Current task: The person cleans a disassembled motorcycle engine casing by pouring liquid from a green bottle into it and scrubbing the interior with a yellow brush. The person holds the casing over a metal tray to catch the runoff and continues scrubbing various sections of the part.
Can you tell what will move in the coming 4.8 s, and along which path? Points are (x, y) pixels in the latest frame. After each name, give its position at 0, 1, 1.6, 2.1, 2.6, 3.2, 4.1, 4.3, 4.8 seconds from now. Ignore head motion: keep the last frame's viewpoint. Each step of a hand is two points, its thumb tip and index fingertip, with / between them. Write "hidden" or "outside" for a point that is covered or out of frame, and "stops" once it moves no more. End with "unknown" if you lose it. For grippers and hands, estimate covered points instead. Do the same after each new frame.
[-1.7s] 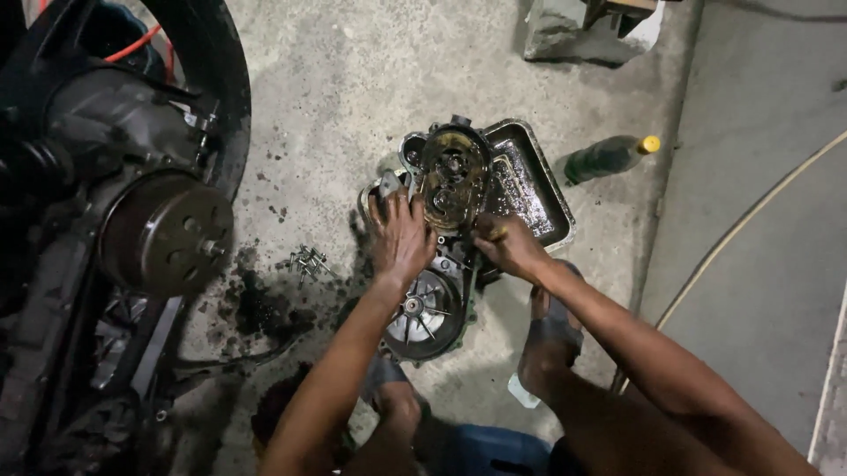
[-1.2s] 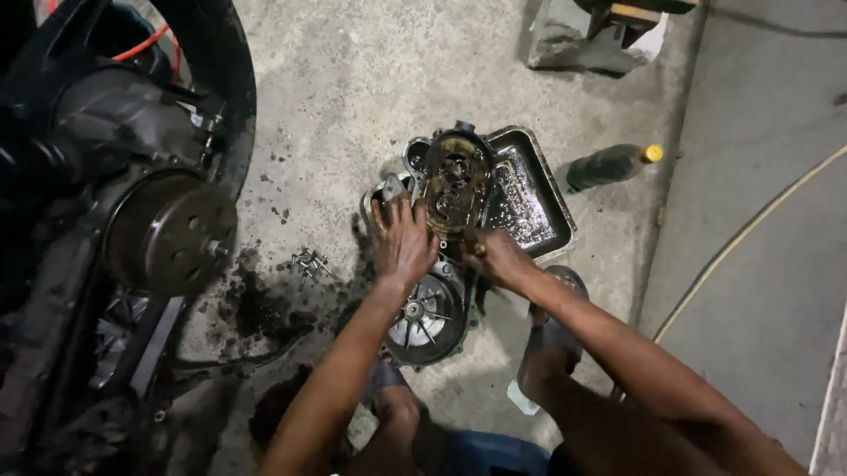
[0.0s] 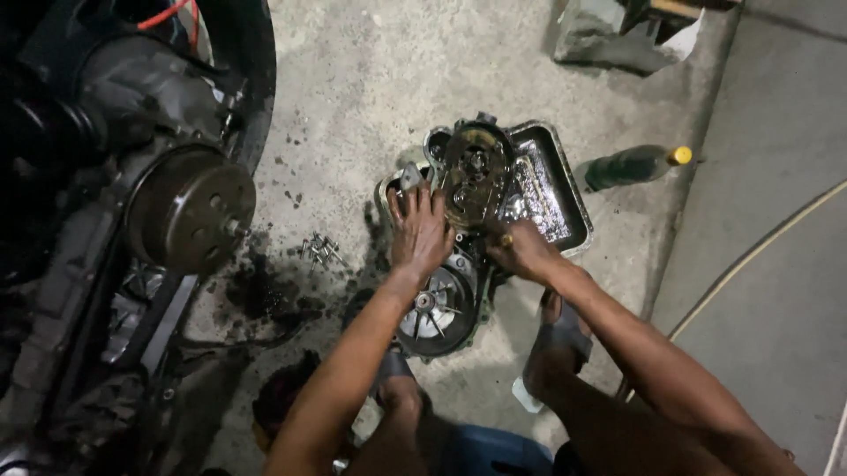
yellow-handled brush: (500, 239) (506, 178) (504, 176) (504, 214) (501, 133) (507, 141) (479, 157) (487, 157) (493, 155)
right hand: (489, 253)/(491, 248) (501, 190)/(501, 175) (499, 193)/(505, 193) (498, 218)/(499, 213) (485, 134)/(491, 136) (488, 143)/(498, 138) (464, 154)/(462, 142) (470, 167)/(462, 149) (473, 160)/(475, 143)

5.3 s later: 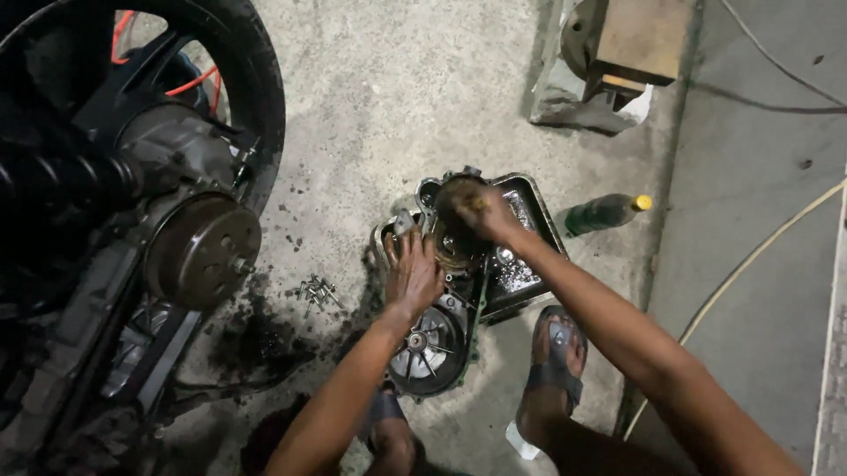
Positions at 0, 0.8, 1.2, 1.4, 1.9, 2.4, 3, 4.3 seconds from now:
yellow-handled brush: (472, 202) (463, 213) (467, 205) (465, 208) (450, 210) (454, 196) (489, 199) (479, 246)
right hand: (449, 209)/(449, 206) (454, 223)/(462, 221) (445, 217)/(461, 217) (448, 221)/(460, 221) (436, 211)/(444, 210) (438, 208)/(439, 203) (476, 202)/(479, 202) (460, 257)/(466, 260)

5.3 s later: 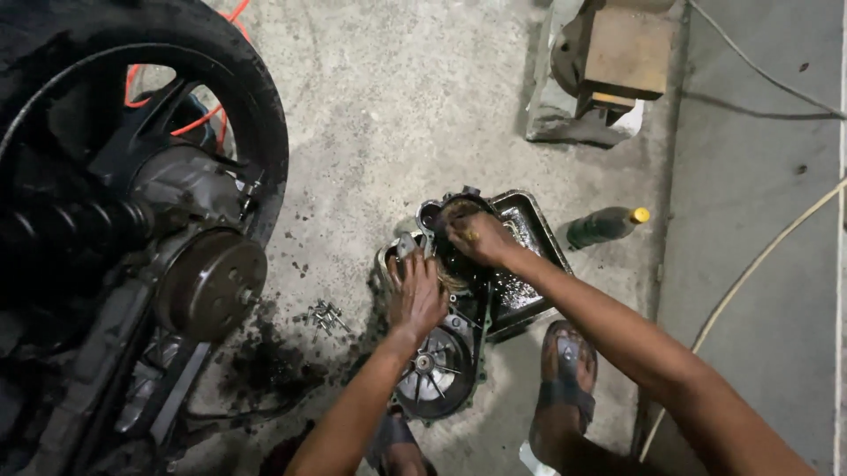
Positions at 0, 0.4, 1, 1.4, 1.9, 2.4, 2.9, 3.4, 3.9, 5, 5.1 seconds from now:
yellow-handled brush: (463, 231) (497, 236) (492, 209) (460, 254) (499, 231) (497, 224) (502, 245) (488, 266) (499, 257) (498, 250) (489, 276)
right hand: (452, 240)/(454, 238) (488, 242)/(492, 246) (480, 217)/(485, 223) (462, 253)/(468, 259) (483, 238)/(491, 244) (492, 231)/(496, 231) (494, 250)/(495, 250) (480, 283)/(488, 291) (487, 262)/(491, 268) (485, 264)/(488, 264) (483, 281)/(487, 286)

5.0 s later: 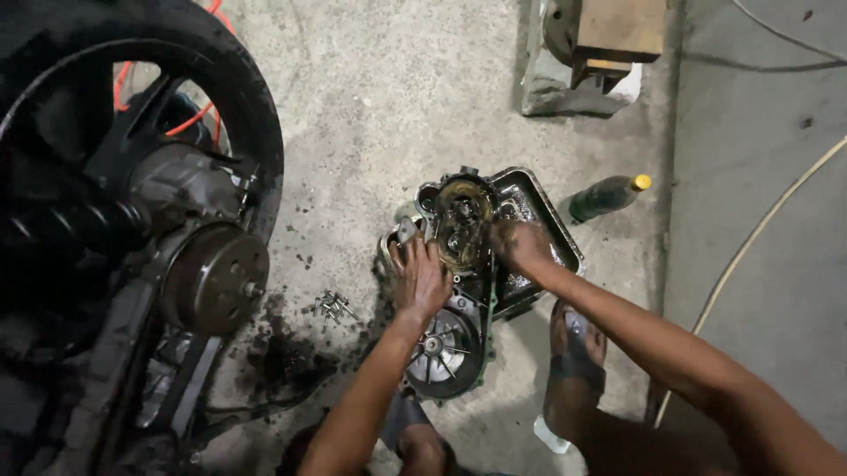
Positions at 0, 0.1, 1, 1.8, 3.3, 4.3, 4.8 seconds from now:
yellow-handled brush: (500, 234) (492, 260) (500, 232) (456, 211) (502, 213) (480, 288) (497, 232)
right hand: (488, 248)/(491, 249) (487, 266)/(492, 271) (488, 244)/(492, 243) (441, 212)/(447, 217) (494, 222)/(503, 227) (483, 296)/(487, 293) (487, 242)/(488, 238)

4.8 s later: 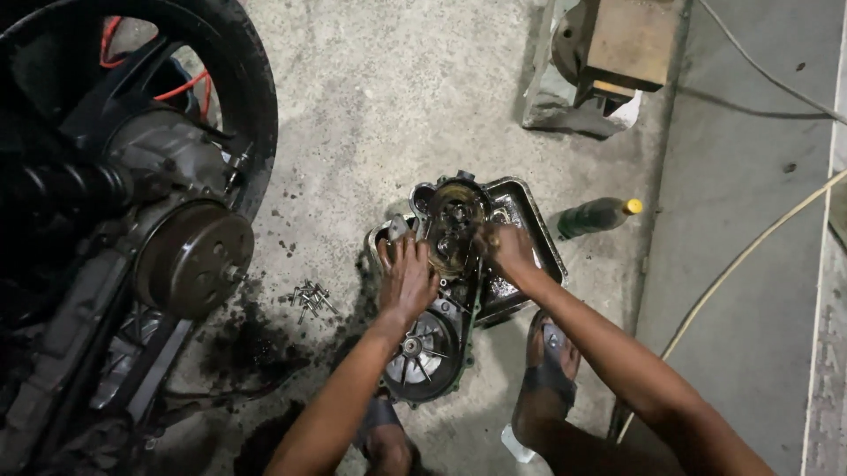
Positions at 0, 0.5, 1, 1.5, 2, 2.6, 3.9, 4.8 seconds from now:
yellow-handled brush: (488, 241) (493, 240) (470, 240) (476, 238) (478, 235) (450, 220) (464, 185) (477, 243)
right hand: (478, 249)/(479, 246) (481, 241)/(487, 242) (463, 251)/(469, 253) (462, 246)/(467, 239) (460, 244)/(472, 245) (432, 224)/(440, 224) (435, 206)/(437, 207) (450, 248)/(457, 258)

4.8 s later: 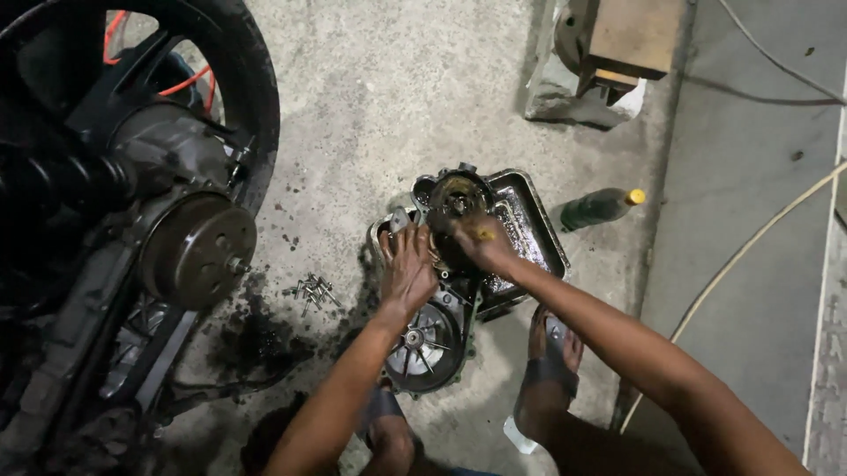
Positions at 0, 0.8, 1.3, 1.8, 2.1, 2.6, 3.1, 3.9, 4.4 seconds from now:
yellow-handled brush: (479, 234) (490, 236) (480, 251) (493, 231) (492, 236) (495, 276) (474, 277) (486, 249) (482, 236)
right hand: (452, 239)/(458, 249) (465, 243)/(472, 249) (469, 256)/(470, 255) (487, 237)/(497, 245) (485, 238)/(491, 244) (473, 285)/(479, 286) (462, 297)/(471, 299) (466, 258)/(475, 262) (453, 241)/(459, 252)

